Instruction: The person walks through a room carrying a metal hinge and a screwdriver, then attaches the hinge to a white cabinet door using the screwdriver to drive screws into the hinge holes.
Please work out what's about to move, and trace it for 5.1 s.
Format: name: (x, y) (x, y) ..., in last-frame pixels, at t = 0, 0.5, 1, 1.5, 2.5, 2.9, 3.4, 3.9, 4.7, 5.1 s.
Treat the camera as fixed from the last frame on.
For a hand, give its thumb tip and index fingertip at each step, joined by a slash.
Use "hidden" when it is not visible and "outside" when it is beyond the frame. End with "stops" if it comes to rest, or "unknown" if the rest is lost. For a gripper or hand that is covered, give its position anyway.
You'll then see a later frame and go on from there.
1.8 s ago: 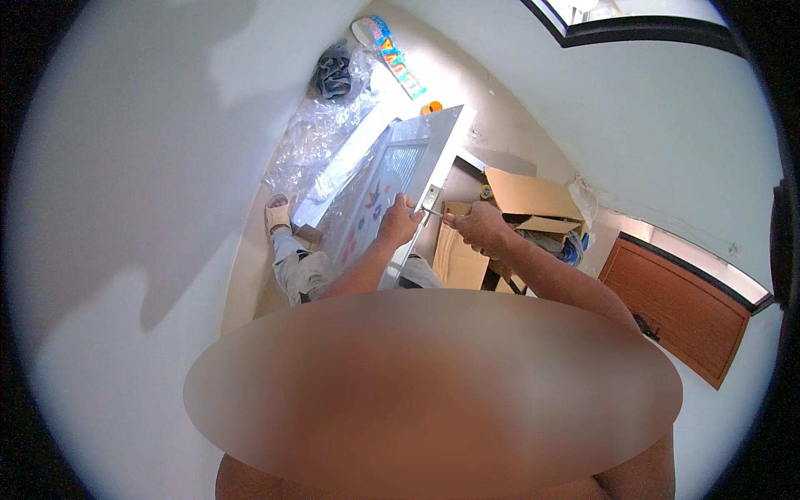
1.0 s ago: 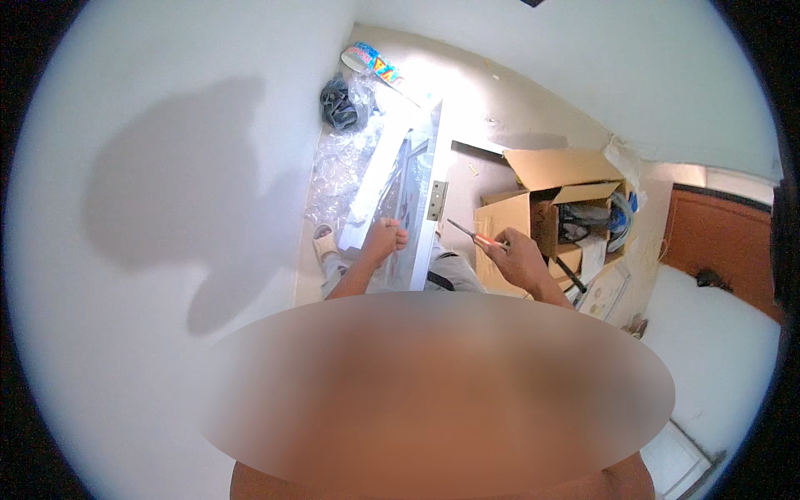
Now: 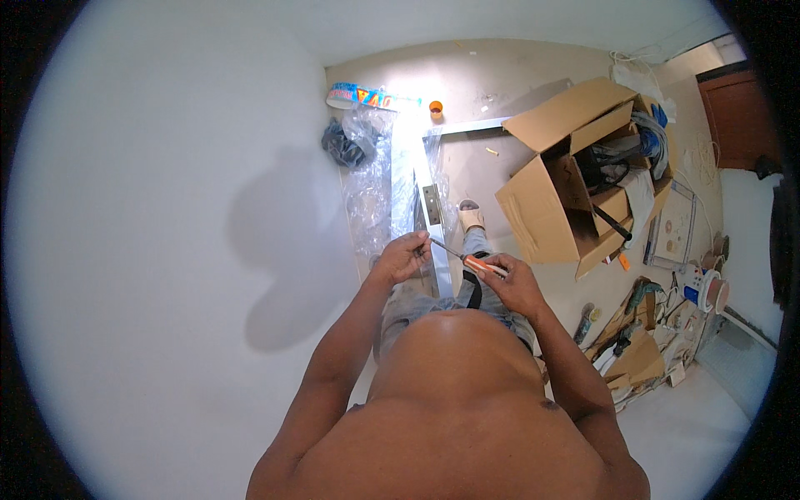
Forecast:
orange-handled screwdriver: (472, 261) (472, 267) (464, 251) (458, 234) (457, 231) (455, 227) (446, 209) (448, 219) (446, 217) (440, 206)
small metal screw: (428, 237) (430, 249) (441, 227) (441, 209) (440, 208) (439, 207) (435, 202) (436, 204) (436, 205) hidden
left hand: (421, 233)/(425, 237) (424, 244)/(428, 248) (433, 223)/(443, 226) (435, 207)/(445, 207) (435, 207)/(445, 208) (435, 207)/(444, 208) (439, 212)/(433, 207) (437, 208)/(434, 203) (435, 209)/(427, 201) (443, 211)/(434, 197)
right hand: (481, 274)/(485, 265) (483, 282)/(487, 269) (474, 279)/(477, 254) (466, 263)/(468, 237) (464, 257)/(470, 236) (463, 250)/(465, 227) (459, 227)/(456, 208) (456, 240)/(458, 220) (453, 235)/(456, 216) (445, 220)/(448, 205)

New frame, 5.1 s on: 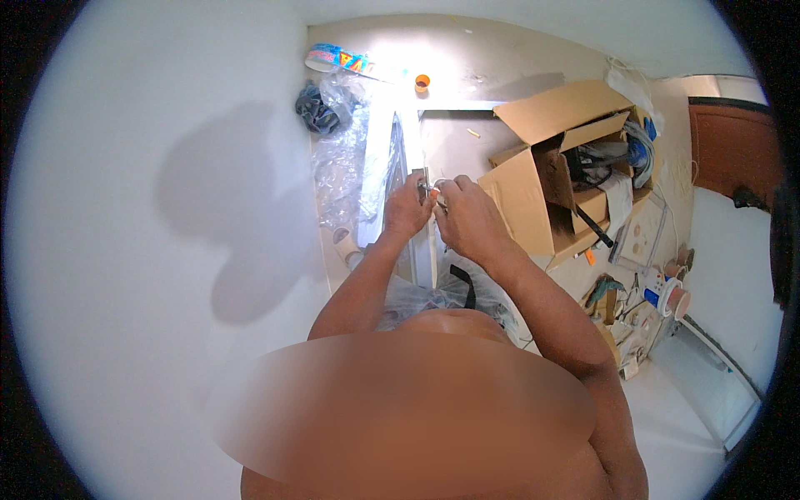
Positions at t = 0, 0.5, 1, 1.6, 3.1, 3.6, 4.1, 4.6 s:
orange-handled screwdriver: (435, 195) hidden hidden (430, 184) (445, 181) (446, 178) (453, 178) (456, 184)
left hand: (428, 194)/(420, 178) (434, 190)/(429, 184) (439, 193)/(432, 184) (433, 187)/(412, 175) (436, 190)/(419, 189) (438, 190)/(419, 187) (443, 189)/(437, 184) (439, 185)/(438, 181)
right hand: (439, 210)/(444, 194) (403, 151)/(434, 70) (381, 149)/(402, 78) (447, 188)/(445, 173) (460, 189)/(459, 174) (449, 185)/(458, 180) (452, 187)/(462, 179) (459, 183)/(461, 177)

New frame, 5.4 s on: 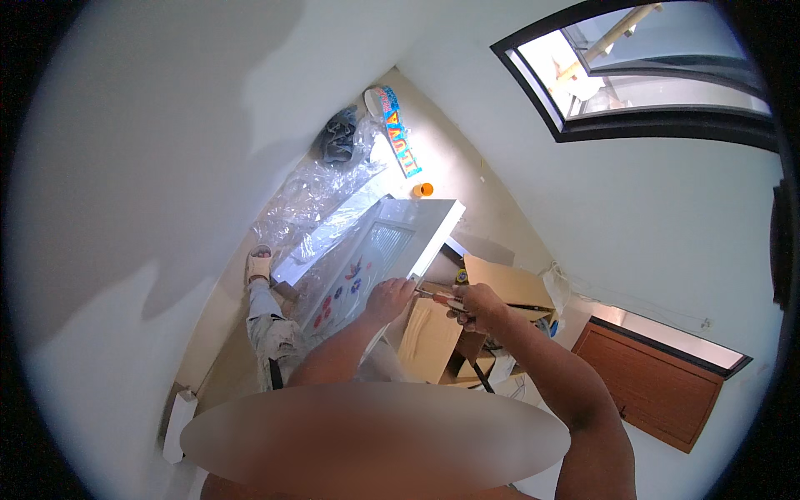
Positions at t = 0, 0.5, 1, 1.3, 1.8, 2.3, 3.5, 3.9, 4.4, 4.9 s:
left hand: (412, 294)/(407, 289) (410, 292)/(407, 285) (398, 309)/(378, 299) (399, 309)/(379, 300) (410, 298)/(406, 285) (413, 290)/(410, 281) (414, 293)/(394, 277) stops
right hand: (446, 313)/(447, 305) (443, 306)/(449, 300) (449, 305)/(455, 300) (449, 298)/(453, 303) (445, 300)/(450, 305) (449, 296)/(451, 298) (453, 304)/(454, 292) (454, 292)/(460, 288) (443, 291)/(450, 297) (451, 297)/(456, 295)

